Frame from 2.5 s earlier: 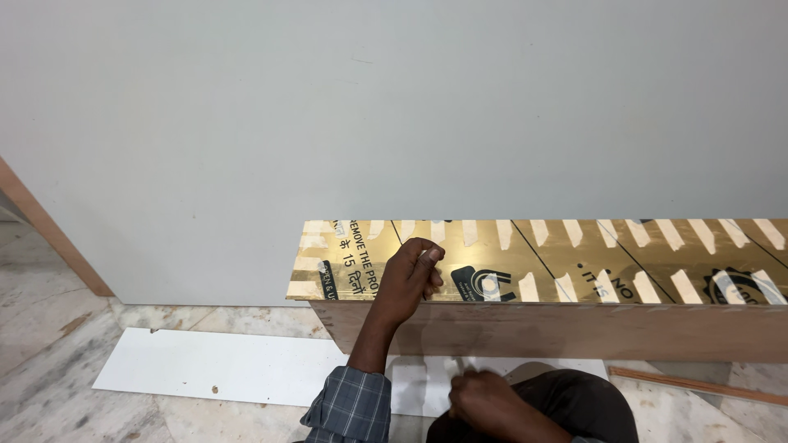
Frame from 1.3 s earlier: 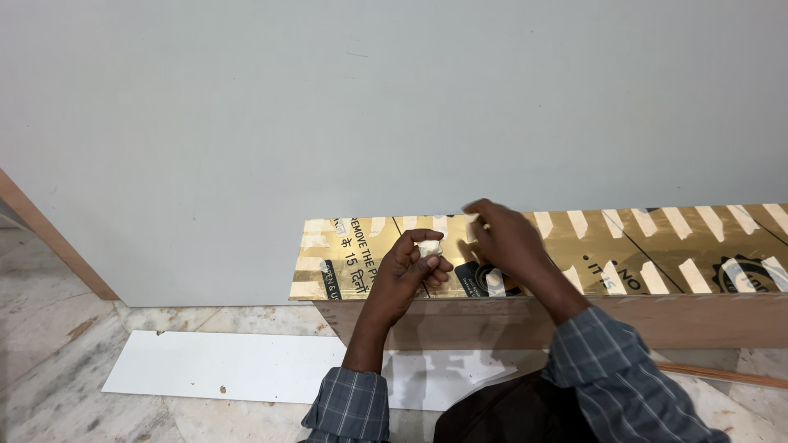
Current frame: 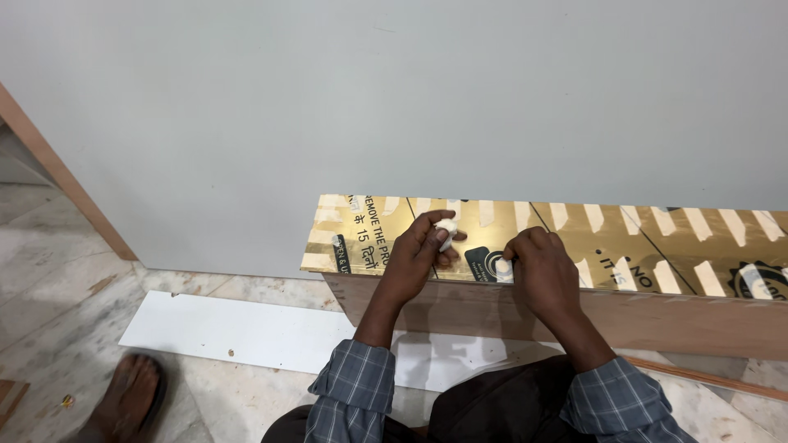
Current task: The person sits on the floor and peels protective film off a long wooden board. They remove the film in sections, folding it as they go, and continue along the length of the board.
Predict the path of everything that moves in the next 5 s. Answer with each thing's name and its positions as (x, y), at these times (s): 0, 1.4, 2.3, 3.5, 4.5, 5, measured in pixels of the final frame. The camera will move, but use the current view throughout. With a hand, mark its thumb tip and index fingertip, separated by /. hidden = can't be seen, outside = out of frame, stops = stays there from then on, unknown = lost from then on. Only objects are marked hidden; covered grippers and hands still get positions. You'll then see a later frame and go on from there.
crumpled masking tape ball: (446, 230) (445, 238) (443, 240) (447, 244) (437, 232) (426, 237)
masking tape strip: (504, 269) (489, 316) (460, 233) hidden hidden hidden
left hand: (444, 231)/(454, 217) (441, 236)/(451, 234) (441, 243)/(453, 226) (445, 253)/(456, 229) (439, 243)/(445, 222) (437, 243)/(442, 232)
right hand: (519, 260)/(513, 256) (498, 364)/(487, 352) (470, 233)/(471, 224) (452, 225)/(450, 225) (548, 270)/(549, 264) (548, 265)/(547, 267)

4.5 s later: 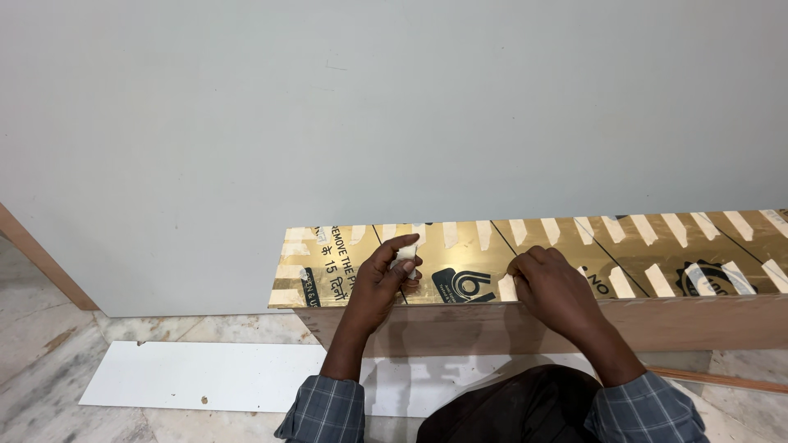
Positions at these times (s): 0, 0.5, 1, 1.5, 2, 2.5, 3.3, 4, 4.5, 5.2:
crumpled masking tape ball: (408, 252) (397, 257) (393, 261) (408, 261) (424, 262) (440, 262) (461, 274) (467, 267) (452, 264) (458, 264)
masking tape strip: (507, 288) (507, 291) (508, 290) (512, 296) (490, 322) (444, 311) (467, 283) hidden hidden hidden
left hand: (410, 262)/(415, 241) (408, 263)/(412, 251) (405, 262)/(405, 244) (433, 263)/(444, 259) (458, 246)/(458, 266) (418, 240)/(459, 243) (466, 282)/(472, 247) (469, 269)/(474, 254) (472, 269)/(461, 254) (455, 252)/(469, 271)
right hand: (517, 279)/(517, 273) (517, 275)/(516, 276) (510, 284)/(515, 279) (525, 294)/(517, 293) (497, 370)/(489, 359) (467, 301)/(470, 297) (466, 247)/(462, 245) (550, 279)/(553, 276) (550, 277)/(549, 276) (545, 285)/(546, 281)

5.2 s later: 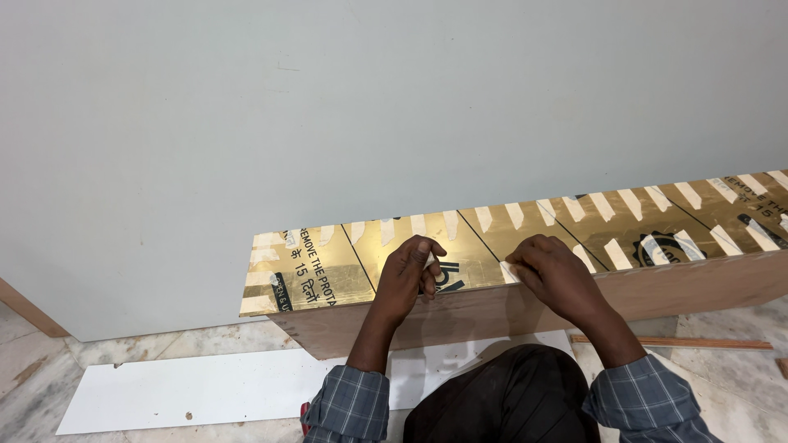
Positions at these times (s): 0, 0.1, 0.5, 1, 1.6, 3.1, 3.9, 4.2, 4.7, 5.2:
crumpled masking tape ball: (427, 255) (426, 254) (422, 250) (467, 262) hidden (486, 268) (468, 250) (466, 250) (478, 255) (476, 254)
masking tape strip: (544, 265) (544, 265) (544, 265) (544, 265) (544, 265) (544, 265) (544, 265) (540, 270) (542, 273) (548, 293)
left hand: (423, 243)/(439, 260) (429, 243)/(440, 259) (431, 252)/(436, 247) (473, 260)/(481, 243) (475, 248)/(491, 255) (489, 282)/(494, 248) (471, 258)/(477, 239) (483, 256)/(476, 241) (488, 251)/(495, 262) (488, 243)/(487, 274)
right hand: (514, 267)/(516, 263) (512, 270)/(517, 264) (521, 261)/(524, 263) (513, 270)/(509, 267) (474, 393)/(473, 386) (490, 245)/(491, 220) (548, 259)/(548, 256) (548, 259)/(544, 260) (539, 265)/(546, 264) (556, 309)/(556, 304)

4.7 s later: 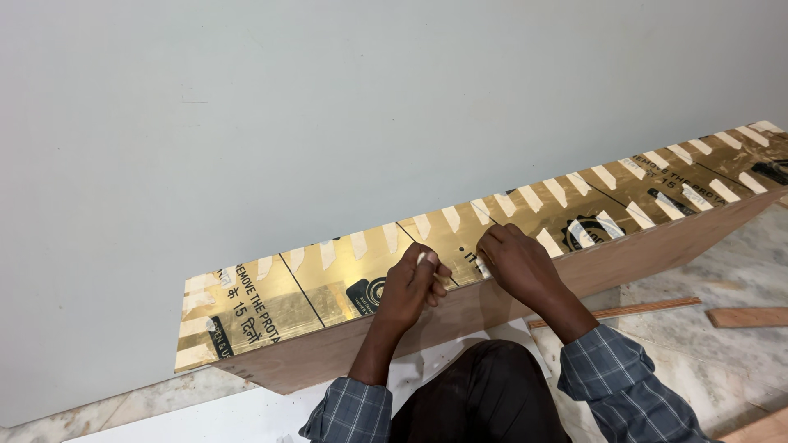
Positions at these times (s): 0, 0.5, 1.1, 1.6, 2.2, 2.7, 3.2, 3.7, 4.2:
masking tape strip: (483, 266) (489, 284) (432, 382) (441, 244) (437, 244) hidden hidden hidden hidden
left hand: (430, 253)/(439, 262) (428, 246)/(433, 276) (413, 249)/(431, 244) (423, 254)/(434, 241) (410, 250)/(419, 243) (407, 246)/(414, 239) (419, 256)/(418, 243) (407, 254)/(409, 237) (422, 242)/(432, 255)
right hand: (482, 257)/(489, 255) (503, 297)/(502, 292) (435, 371)/(434, 373) (461, 231)/(455, 230) (448, 229)/(454, 229) (430, 235)/(441, 231) (430, 235)/(431, 233) (468, 241)/(457, 222) (526, 240)/(523, 238)

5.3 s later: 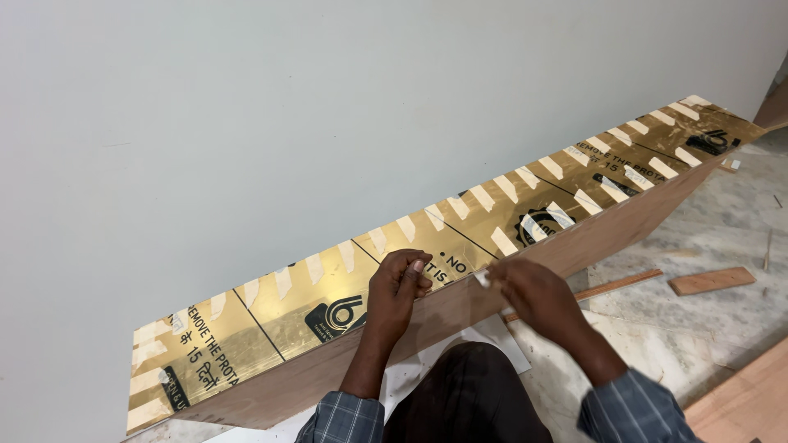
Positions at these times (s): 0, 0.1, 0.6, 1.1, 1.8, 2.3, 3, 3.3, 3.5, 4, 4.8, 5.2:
crumpled masking tape ball: hidden (411, 266) (411, 264) (407, 263) (421, 274) (432, 266) (448, 245) (452, 250) (447, 249) (446, 242) (451, 251) (456, 254)
masking tape strip: (483, 278) (482, 285) (421, 316) (425, 254) (423, 267) hidden hidden hidden hidden hidden hidden hidden
masking tape strip: (504, 241) (504, 241) (504, 241) (504, 241) (504, 241) (504, 241) (508, 243) (508, 245) (510, 249) (494, 292) (467, 234) hidden
left hand: (419, 263)/(427, 256) (419, 268)/(425, 254) (396, 256)/(417, 250) (411, 268)/(412, 244) (423, 279)/(420, 258) (439, 267)/(440, 255) (461, 249)/(458, 232) (458, 247)/(463, 238) (454, 255)/(460, 238) (452, 246)/(456, 233) (448, 242)/(461, 228) (450, 244)/(470, 238)
right hand: (498, 284)/(493, 276) (499, 313)/(492, 301) (457, 293)/(451, 296) (441, 240)/(441, 237) (447, 248)/(446, 239) (515, 230)/(512, 227) (504, 240)/(507, 232) (506, 238)/(509, 234) (517, 248)/(514, 247) (496, 326)/(491, 320) (489, 230)/(489, 222) (464, 243)/(456, 240)

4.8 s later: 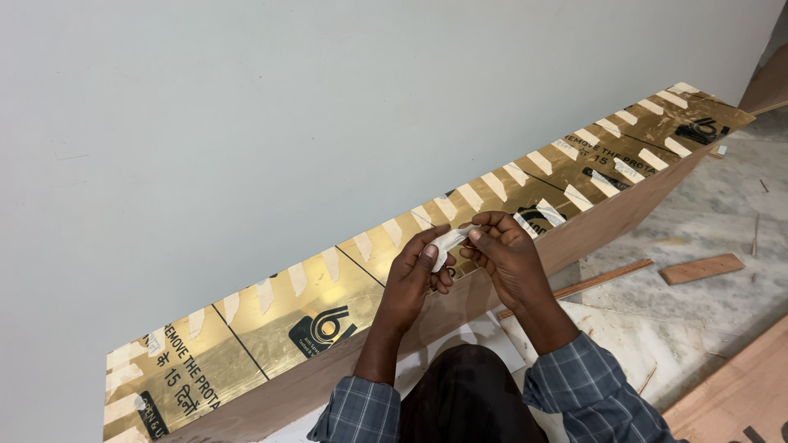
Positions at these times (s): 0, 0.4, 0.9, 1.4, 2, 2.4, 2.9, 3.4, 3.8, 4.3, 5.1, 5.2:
crumpled masking tape ball: (437, 255) (443, 257) (442, 258) (443, 258) (423, 254) (422, 246) (428, 263) (420, 254) (413, 248) (435, 260) stops
masking tape strip: (523, 224) (523, 224) (523, 224) (523, 224) (524, 239) (514, 247) (532, 239) (544, 237) (550, 245) (494, 311) (471, 245) (469, 243)
left hand: (433, 246)/(447, 230) (435, 248)/(456, 240) (450, 263)/(452, 245) (450, 257)/(452, 238) (440, 250)/(433, 247) (426, 238)/(443, 248) (416, 240)/(443, 249) (435, 273)/(428, 228) (425, 244)/(424, 238) (431, 241)/(446, 257) (444, 259)/(446, 243) (444, 259)/(445, 234)
right hand: (475, 231)/(475, 222) (450, 245)/(442, 242) (535, 220)/(528, 214) (527, 217)/(526, 220) (531, 218)/(524, 220) (519, 221)/(526, 218) (519, 220)/(522, 215) (533, 213)/(532, 218) (538, 236)/(542, 237) (487, 323)/(489, 322) (476, 236)/(475, 224) (473, 234)/(474, 222)

